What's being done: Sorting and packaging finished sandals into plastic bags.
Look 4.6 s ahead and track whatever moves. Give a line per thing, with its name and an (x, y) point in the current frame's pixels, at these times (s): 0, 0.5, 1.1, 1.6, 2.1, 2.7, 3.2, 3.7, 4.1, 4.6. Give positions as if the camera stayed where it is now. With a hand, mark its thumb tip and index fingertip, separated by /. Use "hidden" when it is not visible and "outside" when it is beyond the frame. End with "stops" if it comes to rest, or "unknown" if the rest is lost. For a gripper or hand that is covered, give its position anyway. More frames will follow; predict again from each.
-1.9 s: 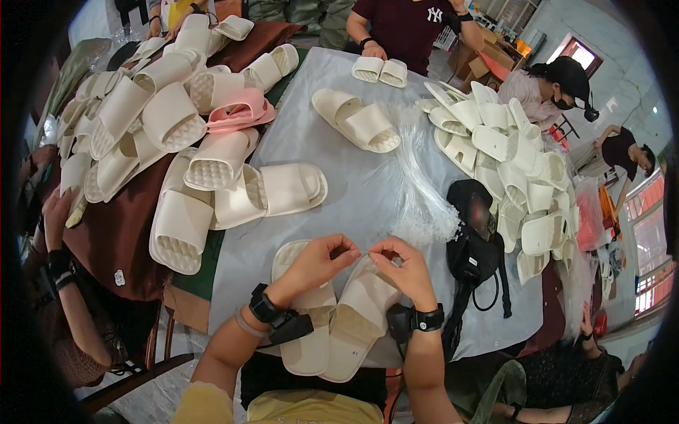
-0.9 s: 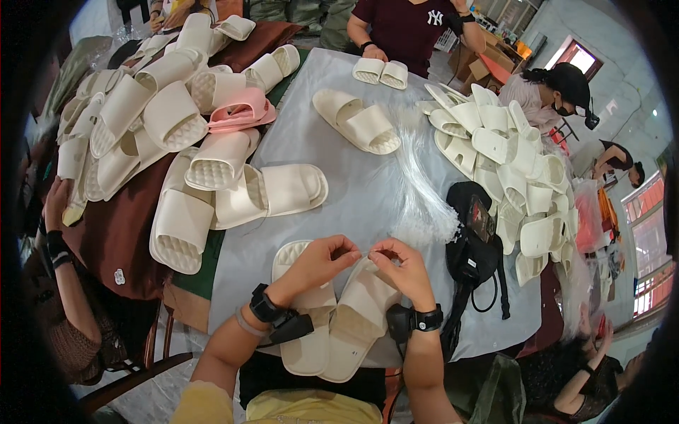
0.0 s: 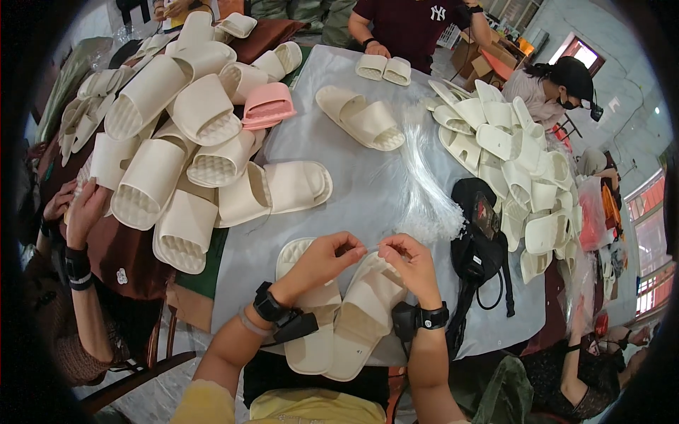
pair of cream slide sandals: (339, 314) (338, 312) (340, 311) (340, 309) (372, 322) (590, 212) hidden hidden hidden hidden
stack of clear plastic bags: hidden (185, 115) (185, 115) (185, 115) (185, 115) (175, 122) (170, 114) (175, 108) (213, 105) (363, 322)
left hand: (363, 254)/(361, 252) (361, 252)/(360, 251) (363, 242)/(361, 231) (365, 247)/(369, 237) (245, 191)/(254, 186) (201, 195)/(203, 183) (211, 198)/(207, 180) (175, 153)/(190, 137) (171, 204)/(181, 175) (251, 330)/(250, 305)
right hand: (385, 252)/(382, 246) (379, 252)/(377, 245) (386, 246)/(386, 244) (407, 232)/(404, 236) (473, 241)/(467, 243) (575, 185)/(586, 191) (193, 91)/(204, 49) (182, 154)/(172, 135) (442, 182)/(425, 171) (442, 310)/(431, 301)

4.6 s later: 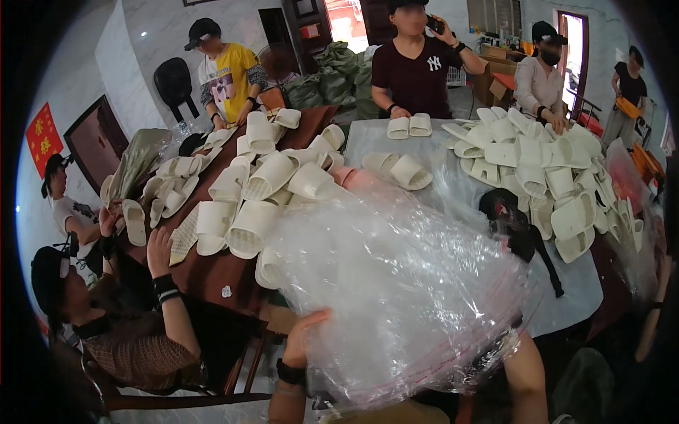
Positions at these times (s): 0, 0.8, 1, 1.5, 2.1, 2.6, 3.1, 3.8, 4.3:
stack of clear plastic bags: (403, 297) (383, 286) (453, 273) (660, 199) (636, 240) (622, 233) stops
cream slide sandal, size 42: (346, 226) (346, 226) (346, 226) (346, 226) (346, 226) (346, 226) (355, 228) (372, 315) (464, 326)
cream slide sandal, smaller size: (309, 238) (309, 238) (309, 238) (309, 238) (309, 238) (309, 238) (322, 231) (345, 267) (382, 271)
left hand: (325, 328)/(324, 312) (455, 324)/(443, 298) (493, 320)/(483, 288) (460, 322)/(460, 307) (390, 308)/(386, 302) (384, 288)/(376, 276) (333, 243)/(303, 237) (342, 284)/(328, 260) (369, 263)/(357, 232)
right hand: (491, 308)/(481, 303) (398, 370)/(395, 342) (447, 351)/(451, 318) (625, 267)/(635, 254) (628, 274)/(649, 283) (601, 288)/(598, 284) (422, 288)/(416, 273) (376, 335)/(390, 288) (491, 361)/(500, 320)

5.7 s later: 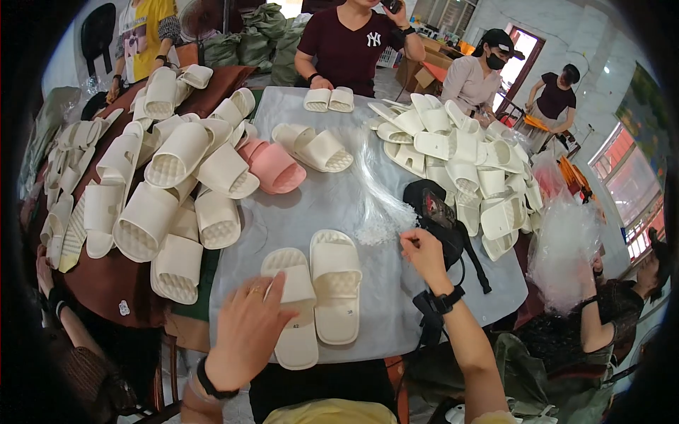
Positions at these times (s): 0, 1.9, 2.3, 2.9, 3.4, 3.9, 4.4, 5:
thin clear plastic tie: (400, 235) (297, 326) (242, 315) (196, 297) (127, 334) (207, 327) (259, 307) (310, 354)
left hand: (293, 312)/(280, 274) (284, 326)/(300, 327) (232, 317)/(242, 314) (200, 301)/(206, 290) (140, 343)/(138, 326) (222, 345)/(231, 336) (259, 320)/(266, 307) (302, 357)/(310, 354)
right hand: (403, 241)/(403, 237) (363, 396)/(365, 391) (399, 374)/(398, 373) (426, 300)/(421, 293) (511, 159)/(507, 148) (389, 217)/(385, 204) (347, 392)/(335, 383) (433, 330)/(410, 334)

